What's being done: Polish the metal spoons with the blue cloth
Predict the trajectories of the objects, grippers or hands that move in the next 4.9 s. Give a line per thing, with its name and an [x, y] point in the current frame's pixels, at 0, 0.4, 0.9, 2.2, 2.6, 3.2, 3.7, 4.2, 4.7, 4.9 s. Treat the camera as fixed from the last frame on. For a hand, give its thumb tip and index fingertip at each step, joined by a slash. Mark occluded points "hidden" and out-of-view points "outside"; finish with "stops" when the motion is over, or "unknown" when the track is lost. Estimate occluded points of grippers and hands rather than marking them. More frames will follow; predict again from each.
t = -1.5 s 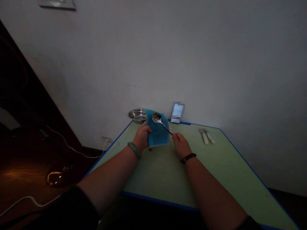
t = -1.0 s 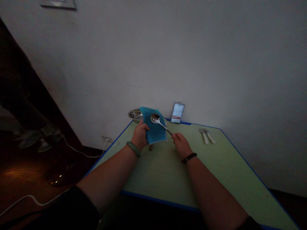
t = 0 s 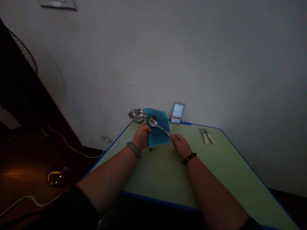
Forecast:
blue cloth: [157, 128] [159, 129] [159, 130] [165, 135] [165, 136] [161, 133] [159, 130] [158, 129] [162, 133] [159, 131]
long metal spoon: [160, 127] [161, 127] [162, 125] [165, 123] [164, 123] [164, 124] [163, 124] [162, 125] [165, 123] [166, 122]
left hand: [152, 131]/[155, 119] [153, 132]/[157, 121] [153, 132]/[157, 120] [160, 141]/[168, 127] [161, 142]/[170, 129] [156, 133]/[162, 121] [153, 130]/[157, 120] [152, 130]/[156, 120] [155, 134]/[161, 120] [154, 131]/[159, 120]
right hand: [172, 135]/[171, 141] [173, 135]/[173, 140] [173, 134]/[173, 139] [171, 134]/[171, 142] [172, 133]/[172, 142] [172, 134]/[172, 140] [175, 133]/[173, 134] stops

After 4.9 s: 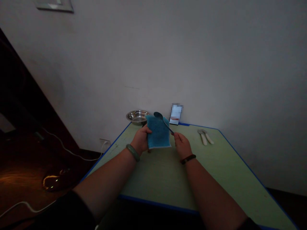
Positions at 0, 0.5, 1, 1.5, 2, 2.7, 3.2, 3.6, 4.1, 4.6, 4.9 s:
long metal spoon: [165, 123] [163, 128] [169, 134] [186, 134] [198, 133] [202, 135] [202, 136] stops
left hand: [153, 133]/[158, 122] [151, 128]/[155, 121] [150, 127]/[156, 123] stops
right hand: [175, 134]/[171, 134] [175, 133]/[175, 137] [184, 138]/[186, 141] [195, 140]/[196, 141] [202, 139]/[203, 140] [205, 137]/[205, 139] [205, 137]/[204, 139] unknown

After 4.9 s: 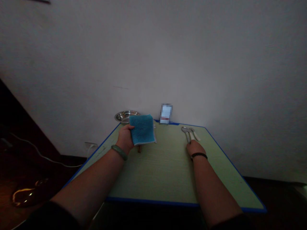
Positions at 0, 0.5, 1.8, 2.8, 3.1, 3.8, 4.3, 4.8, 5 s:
long metal spoon: hidden [155, 132] [155, 133] [159, 131] [161, 132] [157, 128] [154, 125] [150, 130] [149, 132]
right hand: [189, 144]/[188, 145] [187, 140]/[187, 139] [158, 138]/[159, 141] [164, 138]/[164, 140] [167, 136]/[166, 139] unknown

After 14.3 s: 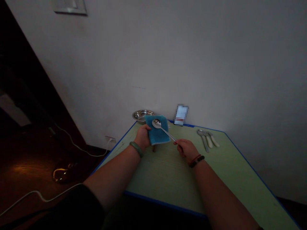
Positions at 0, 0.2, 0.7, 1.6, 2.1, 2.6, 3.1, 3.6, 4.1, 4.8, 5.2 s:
blue cloth: [157, 130] [157, 130] [160, 131] [160, 131] [162, 133] [160, 133] [163, 134] [165, 136] [164, 136] [159, 131] [159, 131]
left hand: [152, 129]/[159, 122] [152, 129]/[159, 123] [154, 130]/[161, 124] [154, 130]/[161, 123] [154, 130]/[162, 124] [154, 130]/[162, 124] [156, 132]/[164, 125] [158, 134]/[168, 127] [157, 134]/[166, 126] [153, 129]/[160, 122] [153, 128]/[161, 123]
right hand: [176, 141]/[174, 144] [176, 141]/[174, 144] [177, 140]/[174, 144] [176, 140]/[174, 143] [178, 137]/[175, 141] [176, 140]/[173, 143] [176, 139]/[175, 143] [175, 139]/[175, 143] [175, 139]/[174, 144] [179, 137]/[179, 142] [181, 135]/[180, 133]

